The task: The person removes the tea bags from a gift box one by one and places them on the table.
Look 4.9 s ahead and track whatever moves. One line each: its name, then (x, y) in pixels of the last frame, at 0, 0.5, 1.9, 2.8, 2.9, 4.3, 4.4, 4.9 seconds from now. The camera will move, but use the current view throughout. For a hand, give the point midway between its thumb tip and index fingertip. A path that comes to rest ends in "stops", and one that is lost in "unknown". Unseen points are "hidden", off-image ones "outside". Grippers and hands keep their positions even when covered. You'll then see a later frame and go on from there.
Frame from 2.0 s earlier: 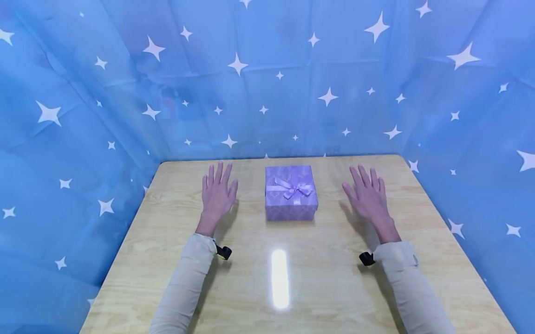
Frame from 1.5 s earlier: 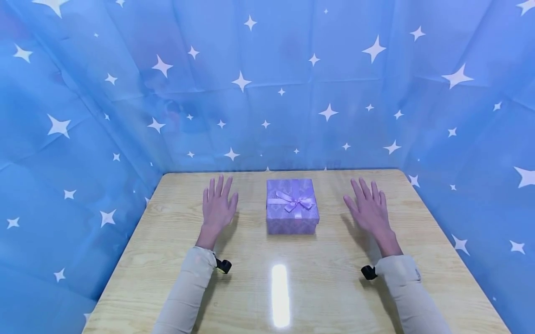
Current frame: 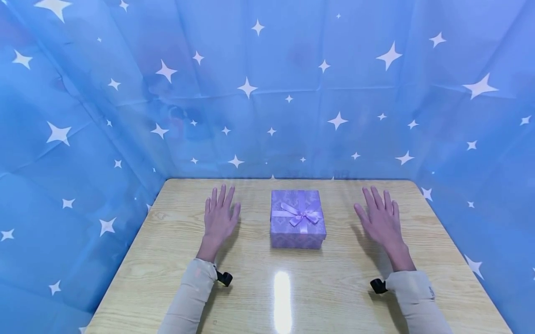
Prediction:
purple gift box lid with ribbon bow: (298, 213) (298, 213) (297, 210) (285, 199) (277, 197) (222, 216) (222, 217) (226, 219)
left hand: (242, 195) (257, 196) (278, 204) (265, 192) (258, 191) (207, 210) (208, 211) (212, 215)
right hand: (368, 197) (352, 199) (329, 205) (318, 194) (311, 193) (240, 219) (242, 221) (246, 225)

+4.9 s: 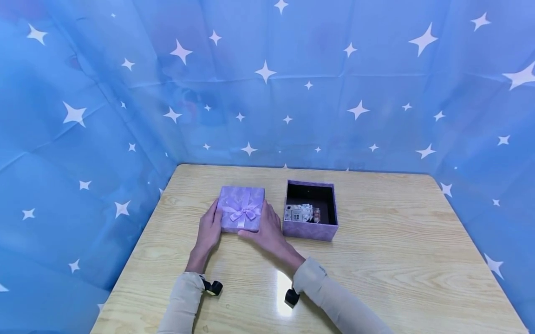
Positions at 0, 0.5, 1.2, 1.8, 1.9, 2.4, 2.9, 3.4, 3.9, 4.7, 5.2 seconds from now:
white and black tea bag packet: (300, 213) (300, 213) (300, 213) (300, 213) (300, 213) (300, 213) (300, 213) (298, 213) (291, 214) (307, 198) (338, 185)
left hand: (225, 204) (226, 204) (221, 203) (214, 197) (216, 192) (271, 183) (296, 188) (292, 192) (285, 193) stops
right hand: (259, 215) (259, 215) (256, 215) (252, 218) (255, 220) (320, 194) (315, 208) (314, 211) (306, 211) (324, 194) (358, 179)

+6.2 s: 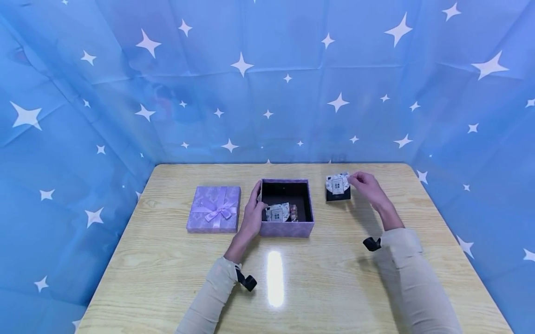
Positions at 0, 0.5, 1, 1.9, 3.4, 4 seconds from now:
right hand: (356, 181) (353, 185) (354, 185) (355, 180) (287, 212) (289, 213)

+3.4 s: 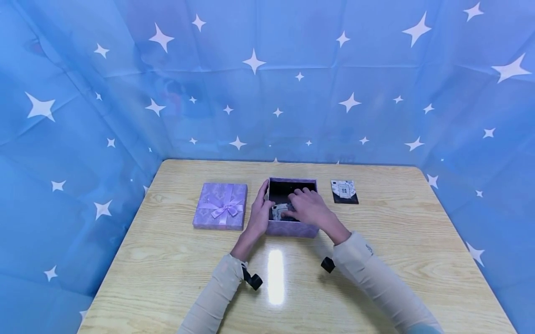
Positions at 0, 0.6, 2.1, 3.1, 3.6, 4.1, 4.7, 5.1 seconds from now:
white and black tea bag packet: (282, 212) (282, 213) (297, 208) (346, 188) (374, 186) (374, 192) stops
right hand: (294, 212) (297, 213) (308, 200) (365, 178) (393, 179) (393, 185) stops

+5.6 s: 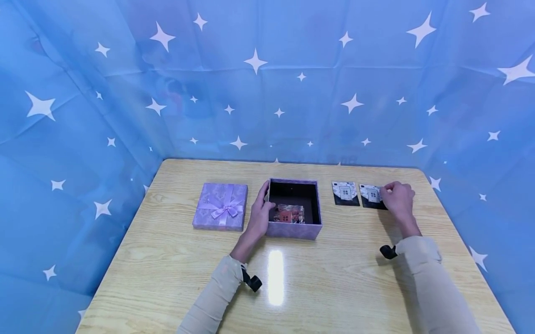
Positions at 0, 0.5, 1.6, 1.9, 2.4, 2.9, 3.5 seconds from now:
red and black tea bag packet: (288, 214) (288, 214) (288, 214) (285, 214) (286, 213) (294, 210) (327, 186)
right hand: (390, 187) (356, 172) (300, 216) (301, 216) (303, 215) (306, 205) (345, 180)

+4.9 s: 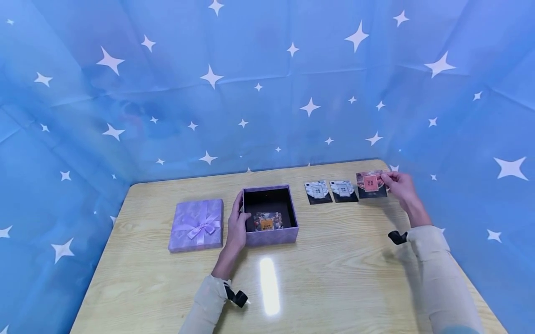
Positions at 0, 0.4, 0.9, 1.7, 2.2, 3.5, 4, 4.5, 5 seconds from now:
orange and black tea bag packet: (267, 223) (267, 223) (267, 223) (267, 223) (267, 223) (267, 223) (264, 220) (266, 218) (278, 204)
right hand: (388, 176) (389, 180) (387, 181) (386, 179) (337, 176) (276, 219) (278, 217) (281, 220) (294, 199)

